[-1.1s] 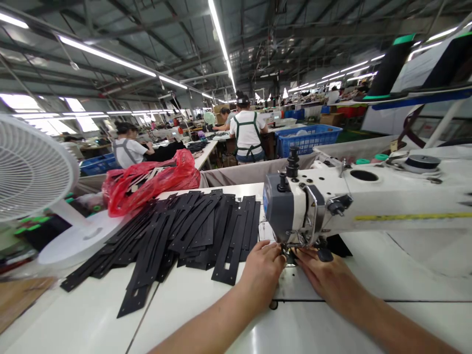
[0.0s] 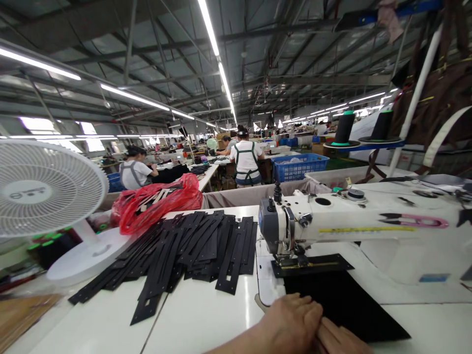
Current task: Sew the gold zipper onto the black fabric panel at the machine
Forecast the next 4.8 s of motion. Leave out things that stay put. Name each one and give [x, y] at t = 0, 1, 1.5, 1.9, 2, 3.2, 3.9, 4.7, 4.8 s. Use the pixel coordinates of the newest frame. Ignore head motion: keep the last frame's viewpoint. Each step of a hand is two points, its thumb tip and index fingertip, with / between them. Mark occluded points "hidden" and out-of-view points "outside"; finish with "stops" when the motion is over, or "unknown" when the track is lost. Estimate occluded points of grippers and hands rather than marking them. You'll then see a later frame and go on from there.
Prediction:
black fabric panel with gold zipper and trim: [332, 290] [324, 278] [333, 295] [319, 291] [319, 292] [324, 292] [321, 286] [321, 289] [322, 291]
left hand: [317, 332]/[324, 314] [283, 312]/[295, 314] [338, 344]/[339, 316] [276, 285]/[277, 278] [275, 284]/[277, 277] [277, 280]/[280, 279] [277, 277]/[280, 276] stops

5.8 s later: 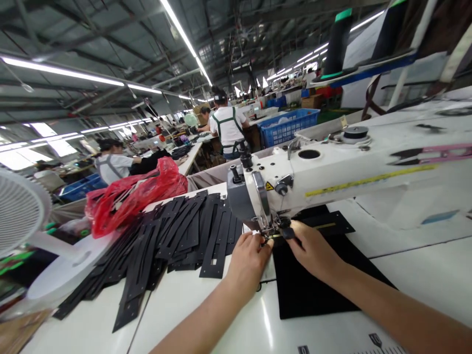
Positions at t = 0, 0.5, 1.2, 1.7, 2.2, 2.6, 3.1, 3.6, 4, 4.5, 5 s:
left hand: [269, 248]/[275, 240] [266, 249]/[273, 240] [269, 249]/[273, 242] [263, 252]/[268, 247] stops
right hand: [288, 229]/[284, 237] [294, 213]/[290, 217] [295, 212]/[295, 221] [281, 245]/[273, 238] [278, 245]/[270, 241] [280, 244]/[271, 240] [281, 243]/[270, 239] [281, 244]/[267, 238] [280, 242]/[272, 244] [280, 242]/[270, 240] [281, 242]/[267, 241]

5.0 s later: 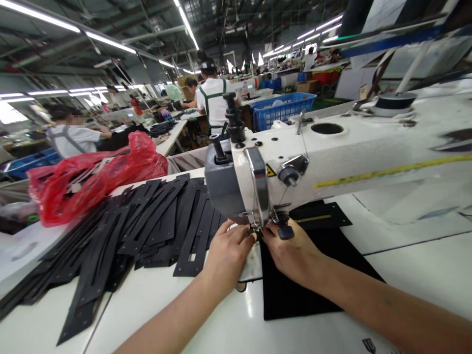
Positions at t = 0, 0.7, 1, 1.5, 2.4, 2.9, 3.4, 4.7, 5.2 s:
black fabric panel with gold zipper and trim: [310, 254] [308, 251] [310, 252] [309, 245] [346, 308] [361, 352] outside hidden hidden
left hand: [254, 240]/[256, 239] [252, 235]/[255, 239] [251, 234]/[255, 239] [252, 237]/[256, 241] [253, 324]/[266, 298] outside/[269, 331] outside unknown
right hand: [270, 236]/[255, 234] [270, 232]/[259, 233] [272, 232]/[257, 232] [270, 232]/[255, 233] [290, 334]/[292, 280] outside/[296, 340] outside unknown

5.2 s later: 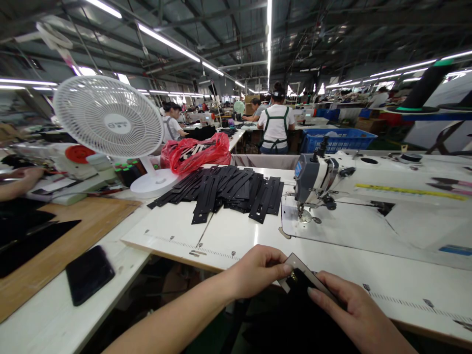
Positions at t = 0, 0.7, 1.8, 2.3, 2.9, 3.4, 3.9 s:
black fabric panel with gold zipper and trim: [306, 310] [324, 263] [308, 269] [307, 270] [307, 268] [306, 274] [305, 275]
left hand: [300, 268]/[291, 277] [279, 230]/[279, 228] [272, 263]/[268, 266] [272, 262]/[265, 269] [274, 271]/[270, 254] [267, 279]/[274, 261] [266, 268]/[257, 276]
right hand: [308, 287]/[309, 299] [348, 274]/[324, 249] [281, 270]/[281, 267] [282, 270]/[282, 269] [314, 282]/[312, 262] [333, 298]/[335, 272] [360, 286]/[361, 293]

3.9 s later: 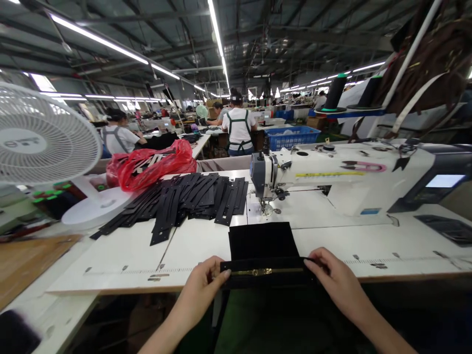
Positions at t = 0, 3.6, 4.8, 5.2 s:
black fabric panel with gold zipper: hidden [341, 273] [325, 255] [357, 235]
black slotted trim strip: [227, 203] [248, 248] [249, 240] [250, 239]
left hand: [229, 269]/[222, 278] [253, 289]/[257, 255] [267, 270]/[276, 250] [267, 263]/[276, 244]
right hand: [307, 258]/[309, 264] [304, 245]/[308, 256] [349, 236]/[354, 243] [321, 244]/[308, 251]

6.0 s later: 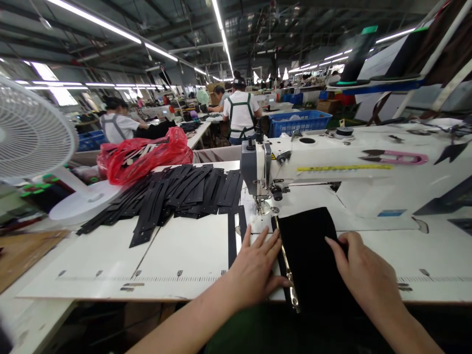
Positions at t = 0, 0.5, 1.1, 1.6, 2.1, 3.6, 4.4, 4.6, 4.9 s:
black fabric panel with gold zipper: [316, 261] [317, 263] [315, 263] [302, 260] [301, 254] [296, 243] [290, 227] [292, 226] [294, 236]
black slotted trim strip: [239, 241] [239, 237] [241, 275] [238, 259] [262, 257] [266, 244] [264, 233] [265, 232] [265, 236]
left hand: [295, 282]/[288, 238] [294, 284]/[284, 229] [229, 315]/[242, 259] [234, 237]/[245, 226] [257, 236]/[265, 230] [261, 229]/[266, 224] [260, 219]/[266, 212] stops
right hand: [332, 240]/[340, 241] [338, 234]/[336, 229] [291, 241]/[281, 228] [277, 241]/[265, 230] [269, 246]/[262, 224] [279, 241]/[263, 222] [275, 230]/[261, 209] [275, 231]/[262, 211] [268, 230]/[259, 211]

